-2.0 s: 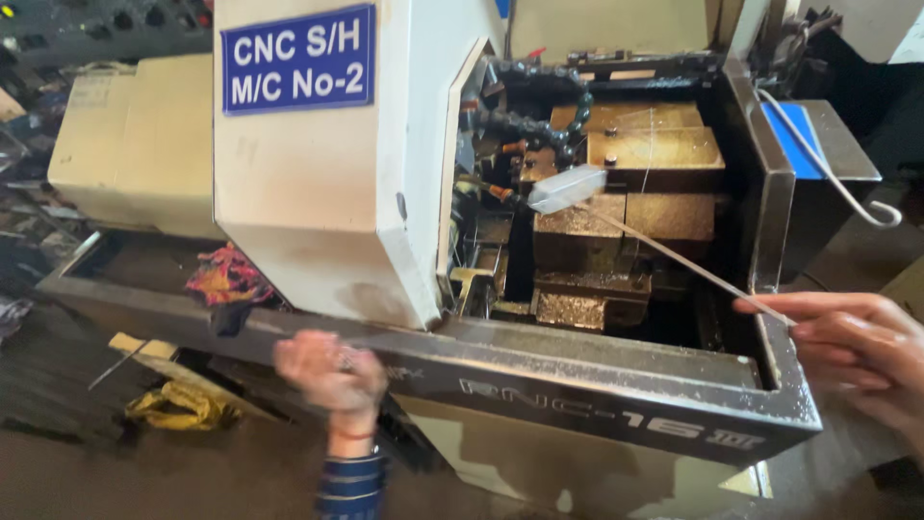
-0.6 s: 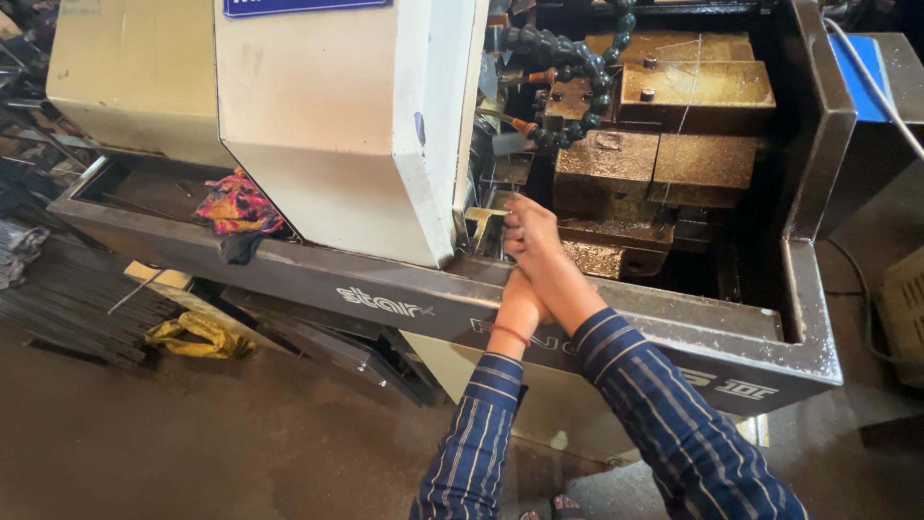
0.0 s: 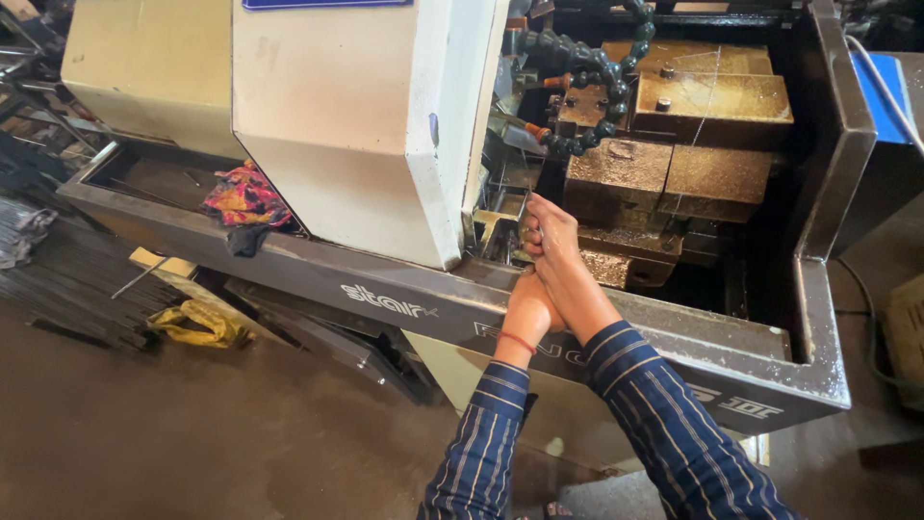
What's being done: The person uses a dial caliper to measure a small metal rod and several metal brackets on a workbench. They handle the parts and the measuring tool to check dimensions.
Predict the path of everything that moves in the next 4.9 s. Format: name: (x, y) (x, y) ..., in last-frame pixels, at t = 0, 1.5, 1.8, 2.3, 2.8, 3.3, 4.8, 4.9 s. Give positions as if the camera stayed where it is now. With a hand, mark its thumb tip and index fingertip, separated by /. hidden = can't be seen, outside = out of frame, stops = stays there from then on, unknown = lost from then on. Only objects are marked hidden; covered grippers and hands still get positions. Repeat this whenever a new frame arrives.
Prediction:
thin metal rod with scoop end: (520, 170) (528, 154) (523, 151) (527, 146) (529, 148) (527, 150) (535, 141) (534, 141)
left hand: (570, 309)/(564, 282) (557, 256)/(543, 264) (554, 254)/(543, 266) (557, 256)/(545, 268) (558, 255)/(544, 270) (559, 258)/(546, 269) (576, 251)/(560, 266) (576, 252)/(560, 266)
right hand: (529, 204)/(527, 193) (534, 179)/(527, 183) (533, 180)/(527, 182) (538, 176)/(533, 176) (542, 174)/(536, 182) (539, 173)/(531, 179) (541, 163)/(535, 162) (540, 162)/(535, 163)

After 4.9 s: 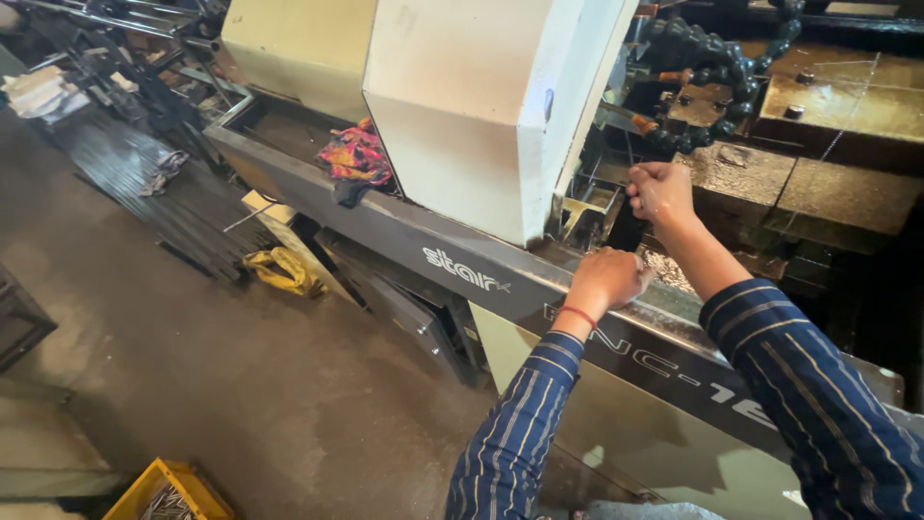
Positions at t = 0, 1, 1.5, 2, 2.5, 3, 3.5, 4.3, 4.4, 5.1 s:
thin metal rod with scoop end: (628, 146) (613, 148) (614, 148) (605, 153) (608, 159) (605, 165) (614, 176) (607, 167) stops
right hand: (631, 169)/(625, 169) (616, 178)/(610, 175) (618, 178)/(612, 175) (602, 191)/(605, 183) (608, 200)/(613, 191) (599, 207)/(611, 193) (619, 210)/(617, 219) (621, 206)/(609, 205) stops

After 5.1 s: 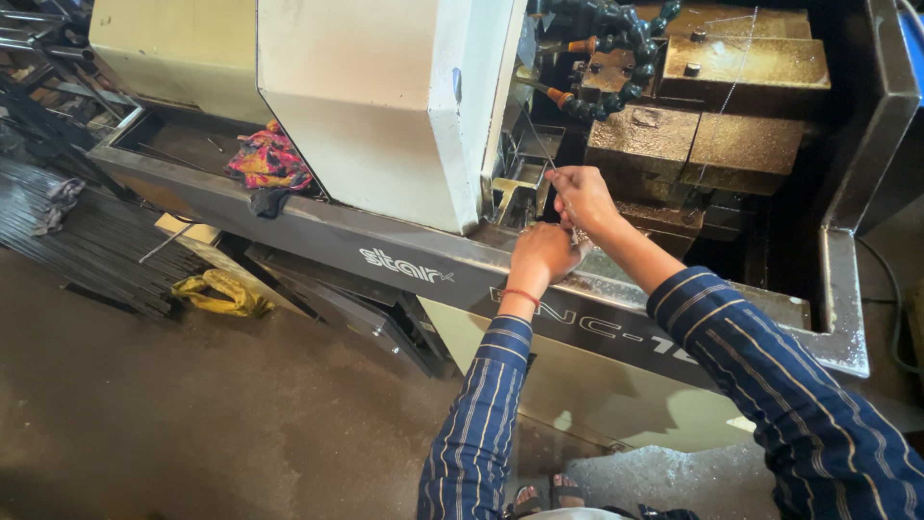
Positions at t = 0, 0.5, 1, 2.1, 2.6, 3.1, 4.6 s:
right hand: (553, 175)/(544, 178) (556, 175)/(547, 178) (571, 167)/(558, 173) (569, 175)/(563, 174) (550, 181)/(548, 187) (545, 182)/(538, 186) (554, 174)/(547, 184)

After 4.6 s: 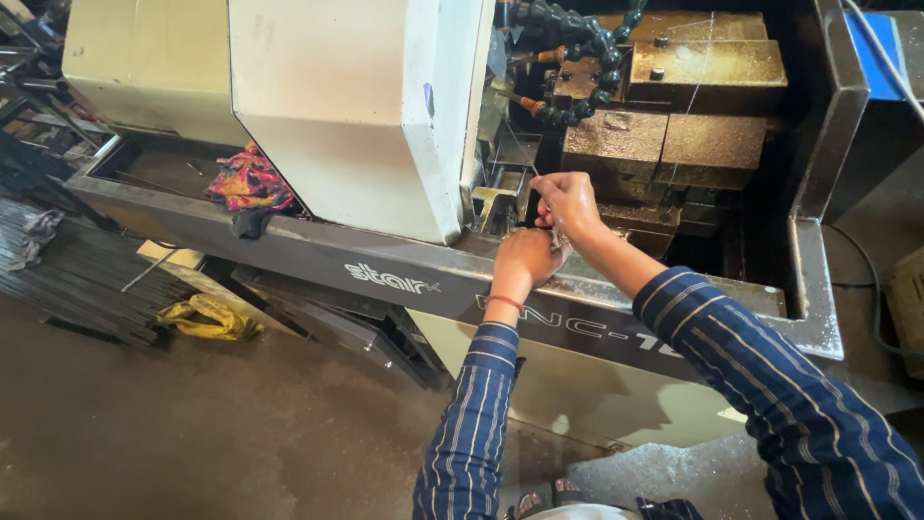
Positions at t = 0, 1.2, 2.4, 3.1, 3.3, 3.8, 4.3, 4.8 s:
right hand: (536, 179)/(530, 189) (541, 183)/(535, 192) (536, 187)/(532, 198) (551, 160)/(544, 164) (554, 163)/(547, 170) (550, 176)/(544, 181) (556, 176)/(553, 183) (552, 182)/(550, 189)

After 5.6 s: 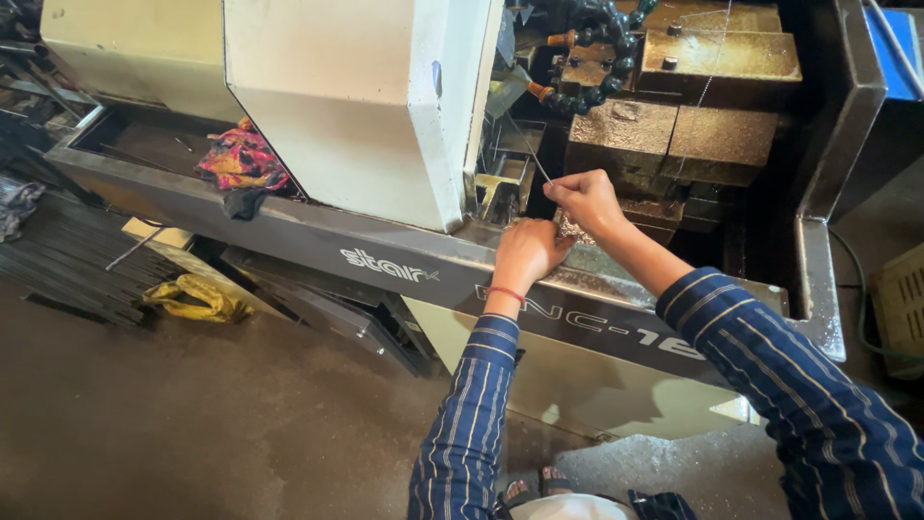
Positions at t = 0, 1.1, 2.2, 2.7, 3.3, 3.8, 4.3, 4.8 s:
thin metal rod with scoop end: (528, 149) (542, 129) (520, 133) (511, 142) stops
left hand: (574, 241)/(551, 243) (582, 243)/(555, 245) (574, 251)/(555, 251) (573, 254)/(558, 242) (560, 261)/(549, 235) stops
right hand: (547, 188)/(548, 190) (551, 161)/(545, 168) (543, 197)/(544, 200) (505, 212)/(505, 212) (505, 215)/(505, 219) (500, 214)/(503, 218) (507, 212)/(507, 216) (508, 209)/(509, 213)

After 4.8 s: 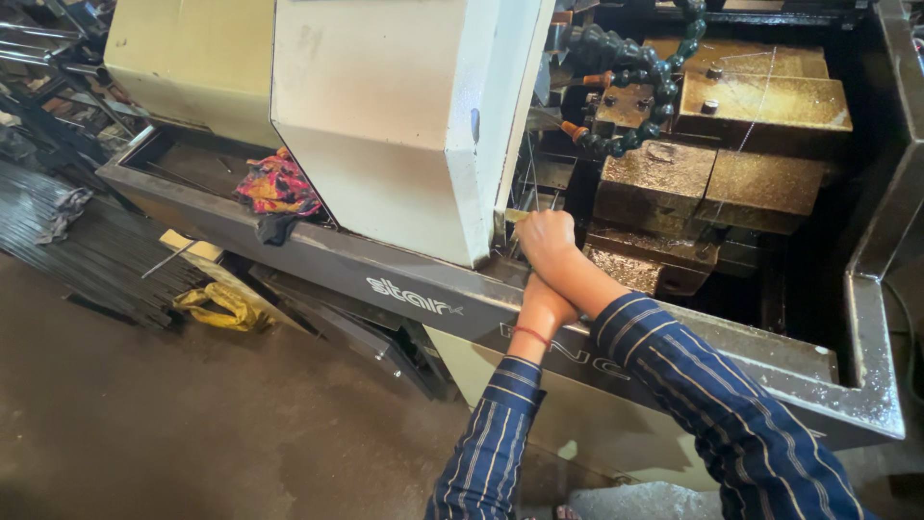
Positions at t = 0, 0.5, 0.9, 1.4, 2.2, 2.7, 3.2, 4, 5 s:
left hand: (586, 294)/(577, 274) (588, 292)/(578, 273) (586, 296)/(577, 268) (585, 291)/(574, 271) (581, 297)/(576, 275) (583, 292)/(578, 272) (586, 286)/(576, 263) (592, 269)/(580, 247) (593, 259)/(585, 237)
right hand: (532, 235)/(532, 239) (532, 232)/(532, 237) (526, 232)/(530, 240) (525, 232)/(529, 238) (525, 232)/(530, 237) (525, 229)/(529, 234) (523, 224)/(528, 227) (530, 210)/(531, 214) (531, 212)/(533, 215)

